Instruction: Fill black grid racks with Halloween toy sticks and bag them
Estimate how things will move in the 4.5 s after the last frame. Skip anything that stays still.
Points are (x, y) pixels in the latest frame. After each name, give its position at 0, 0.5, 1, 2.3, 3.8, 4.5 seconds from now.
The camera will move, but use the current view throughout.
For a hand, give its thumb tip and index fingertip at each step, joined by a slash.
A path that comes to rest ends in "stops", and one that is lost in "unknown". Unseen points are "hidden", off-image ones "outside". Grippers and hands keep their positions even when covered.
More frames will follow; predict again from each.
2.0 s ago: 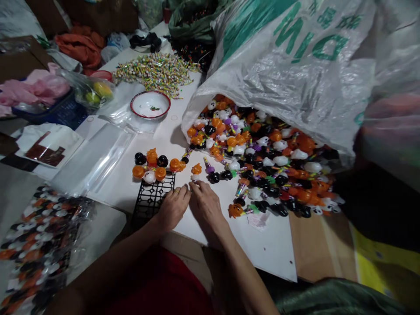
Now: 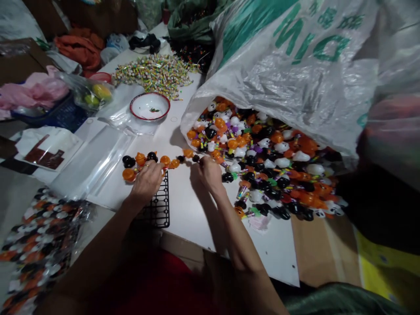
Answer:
black grid rack: (152, 201) (150, 205) (162, 211) (166, 205) (161, 206) (167, 207)
orange pumpkin toy stick: (191, 156) (167, 181) (183, 179) (176, 175) stops
orange toy stick with black collar: (177, 162) (177, 162) (177, 162) (150, 191) hidden hidden
black toy stick with purple collar: (211, 177) (211, 177) (211, 177) (211, 177) (170, 193) (153, 188)
left hand: (160, 170)/(165, 167) (158, 170)/(163, 170) (158, 173)/(159, 165) (153, 195)/(152, 194) (153, 183)/(162, 176) (159, 187)/(162, 173)
right hand: (195, 164)/(195, 163) (165, 179)/(164, 181) (189, 182)/(183, 179) (176, 208)/(175, 203) (162, 197)/(162, 194) (238, 171)/(229, 167)

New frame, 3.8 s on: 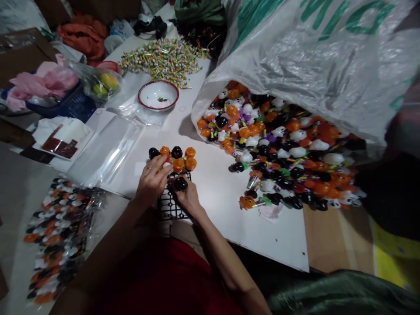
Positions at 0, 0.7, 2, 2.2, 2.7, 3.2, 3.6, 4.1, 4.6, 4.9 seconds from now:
black toy stick with purple collar: (180, 184) (168, 177) hidden hidden hidden hidden hidden hidden hidden hidden
black toy stick with green collar: (238, 167) (238, 167) (238, 167) (238, 167) (237, 165) (189, 181) (172, 179) (166, 157) stops
left hand: (165, 172)/(174, 165) (171, 175)/(175, 162) (178, 180)/(180, 172) (177, 179)/(179, 173) (174, 172)/(175, 169) (172, 174)/(175, 169) (172, 174)/(176, 165) (177, 176)/(176, 163) (182, 178)/(187, 166) (182, 174)/(184, 167)
right hand: (174, 186)/(173, 183) (251, 161)/(242, 158) (181, 185)/(179, 178) (178, 186)/(174, 175) (251, 165)/(245, 163) (180, 184)/(179, 180) (176, 182)/(174, 177) (236, 161)/(235, 161) (188, 177)/(186, 174) (187, 180)/(179, 170)

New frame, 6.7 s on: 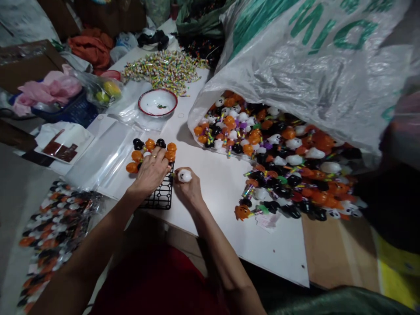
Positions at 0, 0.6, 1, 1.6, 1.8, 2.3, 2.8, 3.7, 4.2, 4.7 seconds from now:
black grid rack: (156, 186) (157, 186) (154, 184) (160, 179) (160, 179) (160, 179) (160, 179) (167, 183) (162, 186) (166, 184)
white ghost toy stick: (184, 176) (175, 172) (175, 169) (175, 164) stops
black round-headed toy stick: hidden hidden hidden hidden (211, 156) (204, 156) (132, 178) (153, 181) hidden hidden
white ghost toy stick: hidden hidden hidden hidden hidden hidden (191, 178) (164, 181) hidden hidden
left hand: (169, 166)/(167, 164) (165, 165)/(167, 163) (173, 166)/(173, 156) (193, 167)/(197, 160) (200, 172)/(207, 165) (198, 171)/(201, 162) (146, 183)/(145, 182) (155, 187)/(152, 187) (164, 180)/(160, 162) (159, 177)/(164, 169)
right hand: (175, 178)/(175, 175) (172, 179)/(171, 179) (168, 177)/(168, 173) (217, 150)/(211, 151) (225, 161)/(217, 159) (213, 143)/(214, 141) (172, 186)/(173, 185) (173, 193)/(173, 192) (165, 185)/(163, 181) (225, 156)/(217, 154)

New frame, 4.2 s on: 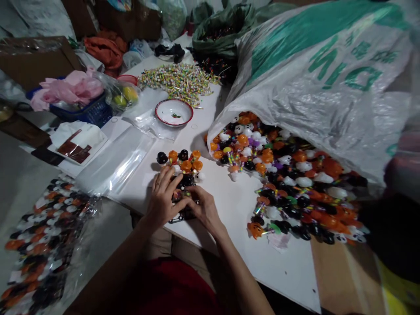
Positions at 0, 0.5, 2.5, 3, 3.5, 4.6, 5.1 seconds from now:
left hand: (184, 191)/(182, 173) (176, 187)/(183, 180) unknown
right hand: (182, 196)/(179, 191) (239, 170)/(231, 167) unknown

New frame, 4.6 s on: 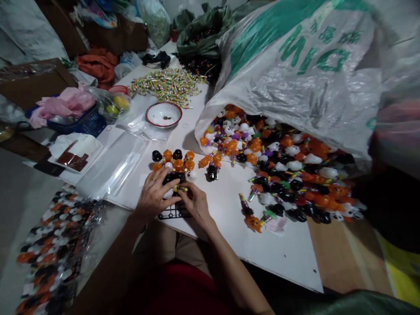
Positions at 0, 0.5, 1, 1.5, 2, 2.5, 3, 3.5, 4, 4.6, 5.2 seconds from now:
black grid rack: (173, 194) (173, 192) (172, 194) (166, 192) (172, 194) (170, 192) (171, 191) (169, 191) (167, 189) (167, 181) (167, 181)
white ghost toy stick: (168, 192) hidden hidden hidden hidden hidden hidden hidden hidden (161, 176) (161, 176)
orange pumpkin toy stick: (205, 162) (205, 161) (197, 194) (175, 187) (172, 173) stops
black cat toy stick: (211, 172) (211, 172) (211, 172) (211, 172) (208, 171) (185, 189) hidden hidden hidden hidden hidden
orange toy stick with purple collar: (217, 160) (217, 160) (217, 160) (217, 160) (217, 160) (217, 160) (210, 167) (187, 195) (183, 173) stops
white skull toy stick: hidden hidden hidden hidden hidden hidden hidden hidden hidden (216, 170) (142, 188)
left hand: (178, 193)/(178, 180) (174, 183)/(173, 181) (172, 184)/(174, 181) (175, 183)/(174, 169) (181, 187)/(177, 168) (188, 188)/(191, 176) (184, 183)/(185, 179) (182, 182)/(185, 178) (187, 179)/(187, 171) (216, 182)/(214, 174) (154, 187)/(154, 190)
right hand: (177, 190)/(176, 188) (213, 154)/(209, 154) (183, 195)/(184, 194) (175, 193)/(174, 191) (206, 165)/(206, 162) (184, 190)/(181, 186) (202, 178)/(204, 171) (186, 195)/(183, 191) (202, 171)/(201, 171) (221, 170)/(220, 166) (220, 150)/(226, 150)

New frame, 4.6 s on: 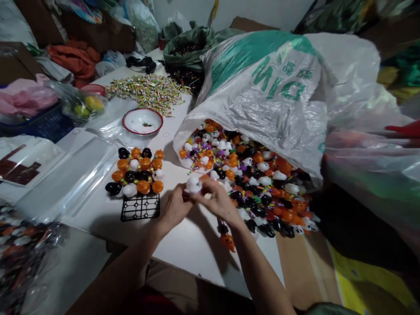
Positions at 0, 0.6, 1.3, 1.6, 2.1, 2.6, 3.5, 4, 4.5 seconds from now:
white skull toy stick: (193, 185) (109, 202) (123, 203) (123, 202) (126, 199) (126, 200) (128, 196) (133, 204) (131, 203)
white ghost toy stick: hidden (213, 151) (194, 174) (190, 178) stops
left hand: (192, 197)/(191, 188) (124, 201)/(124, 204) (126, 205)/(125, 206) (130, 202)/(128, 209) (131, 199)/(129, 203) (133, 198)/(131, 202) stops
right hand: (197, 186)/(197, 181) (199, 162)/(205, 161) (181, 188)/(181, 183) (158, 191)/(159, 193) (159, 194)/(164, 199) (163, 198)/(164, 198) (177, 189)/(172, 193) (152, 195)/(153, 194) (156, 193)/(155, 194)

